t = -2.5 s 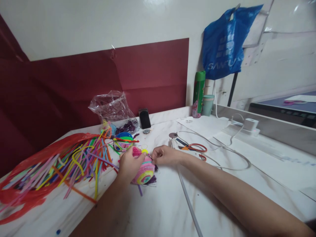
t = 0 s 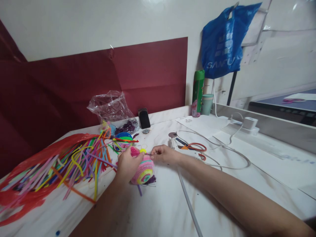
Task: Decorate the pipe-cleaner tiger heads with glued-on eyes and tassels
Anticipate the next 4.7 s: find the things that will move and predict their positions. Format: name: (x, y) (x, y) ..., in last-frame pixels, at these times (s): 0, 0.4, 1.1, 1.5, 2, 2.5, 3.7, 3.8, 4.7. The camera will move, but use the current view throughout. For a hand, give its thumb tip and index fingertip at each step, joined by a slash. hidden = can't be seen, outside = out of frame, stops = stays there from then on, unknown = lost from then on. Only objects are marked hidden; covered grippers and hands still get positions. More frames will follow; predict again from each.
pink striped pipe-cleaner tiger head: (142, 169) (142, 169) (142, 169) (143, 168) (143, 168) (144, 169) (135, 143) (134, 141) (131, 159)
dark purple tassel: (150, 155) (164, 164) hidden hidden hidden hidden (142, 165) (140, 171) (116, 188)
left hand: (141, 152)/(137, 154) (142, 152)/(138, 154) (142, 153)/(139, 154) (142, 153)/(139, 154) (142, 152)/(139, 154) (142, 152)/(139, 154) (141, 165)/(123, 142) (141, 164)/(123, 140) (120, 178)/(123, 150)
right hand: (148, 159)/(153, 158) (148, 158)/(152, 156) (153, 158)/(155, 161) (147, 156)/(152, 157) (149, 155)/(153, 159) (149, 156)/(153, 160) (148, 155)/(144, 133) (149, 156)/(144, 133) (146, 169)/(139, 146)

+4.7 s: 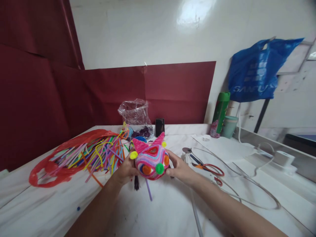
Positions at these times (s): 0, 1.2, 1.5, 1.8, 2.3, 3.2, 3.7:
pink striped pipe-cleaner tiger head: (151, 161) (156, 153) (156, 153) (158, 153) (158, 155) (153, 154) (158, 157)
dark purple tassel: (136, 182) hidden hidden hidden (145, 168) (157, 173) (164, 175)
left hand: (142, 174)/(144, 152) (150, 164)/(146, 150) (148, 163)/(145, 148) (145, 162)/(144, 148) (146, 159)/(145, 150) (152, 164)/(144, 147) (148, 157)/(150, 155)
right hand: (166, 173)/(158, 151) (162, 164)/(165, 147) (162, 165)/(164, 148) (165, 162)/(165, 151) (166, 165)/(164, 152) (166, 163)/(163, 152) (171, 159)/(164, 151)

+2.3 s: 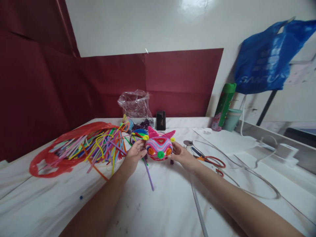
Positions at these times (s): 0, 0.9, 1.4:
dark purple tassel: (146, 159) (158, 163) (166, 166)
left hand: (147, 151)/(146, 142) (154, 155)/(144, 139) (149, 148)/(151, 147)
right hand: (168, 156)/(165, 144) (167, 155)/(164, 143) (172, 150)/(165, 142)

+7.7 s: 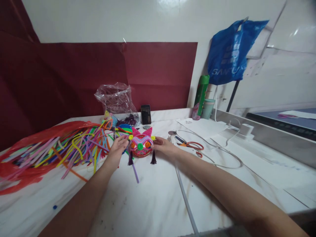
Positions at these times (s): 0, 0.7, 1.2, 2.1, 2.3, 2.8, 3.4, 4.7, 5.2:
pink striped pipe-cleaner tiger head: (142, 145) (140, 139) (140, 139) (137, 140) (137, 144) (139, 145) (141, 151) (143, 143) (145, 143)
left hand: (128, 142)/(125, 137) (121, 138)/(118, 135) (141, 152)/(143, 153) (140, 154)/(146, 148) (138, 149)/(134, 137) (137, 146)/(127, 136) (140, 154)/(133, 136) (143, 152)/(131, 133) (141, 151)/(133, 135)
right hand: (151, 147)/(150, 140) (163, 140)/(160, 140) (146, 150)/(145, 152) (157, 137)/(159, 140) (158, 139)/(160, 144) (153, 148)/(152, 149) (153, 144)/(153, 144) (151, 150)/(152, 134) (155, 147)/(153, 135)

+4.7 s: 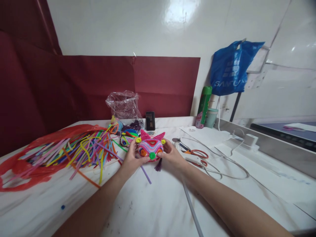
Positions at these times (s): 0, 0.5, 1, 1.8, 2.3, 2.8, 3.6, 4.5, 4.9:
pink striped pipe-cleaner tiger head: (151, 147) (152, 147) (155, 148) (155, 147) (151, 150) (151, 150) (150, 145) (141, 148) (138, 143)
dark purple tassel: hidden hidden (140, 154) (139, 164) (138, 170) (140, 167) (140, 163) (151, 155) (147, 158)
left hand: (150, 156)/(139, 138) (148, 155)/(141, 139) (148, 157)/(142, 142) (148, 159)/(146, 146) (149, 162)/(146, 150) (148, 157)/(145, 151) (138, 148)/(137, 146) (142, 149)/(134, 138) (128, 145)/(132, 138)
right hand: (158, 154)/(158, 139) (161, 151)/(159, 140) (163, 150)/(160, 140) (159, 151)/(161, 140) (157, 155)/(157, 146) (158, 151)/(157, 147) (166, 141)/(168, 148) (157, 150)/(153, 145) (161, 144)/(164, 148)

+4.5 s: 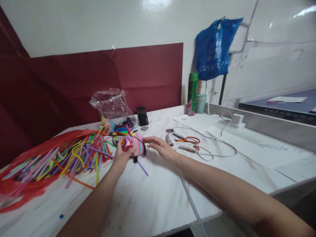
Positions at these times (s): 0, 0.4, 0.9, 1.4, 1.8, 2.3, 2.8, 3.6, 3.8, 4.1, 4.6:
pink striped pipe-cleaner tiger head: (134, 145) (129, 141) (131, 142) (145, 148) (150, 148) (145, 146) (148, 148) stops
orange pipe cleaner: (79, 182) (79, 182) (79, 182) (79, 182) (79, 182) (79, 182) (79, 182) (79, 182) (72, 200) (71, 201) (76, 202)
left hand: (135, 146)/(126, 137) (118, 145)/(123, 137) (121, 146)/(125, 136) (136, 156)/(134, 142) (143, 152)/(136, 146) (156, 166)/(158, 168) (159, 169)/(159, 172) (73, 192)/(80, 188) (82, 191)/(83, 195) (78, 195)/(83, 197) (115, 166)/(116, 163)
right hand: (149, 145)/(144, 141) (152, 138)/(155, 142) (152, 140)/(152, 141) (146, 159)/(150, 136) (151, 156)/(152, 139) (150, 154)/(153, 136) (156, 140)/(156, 137) (157, 144)/(157, 140) stops

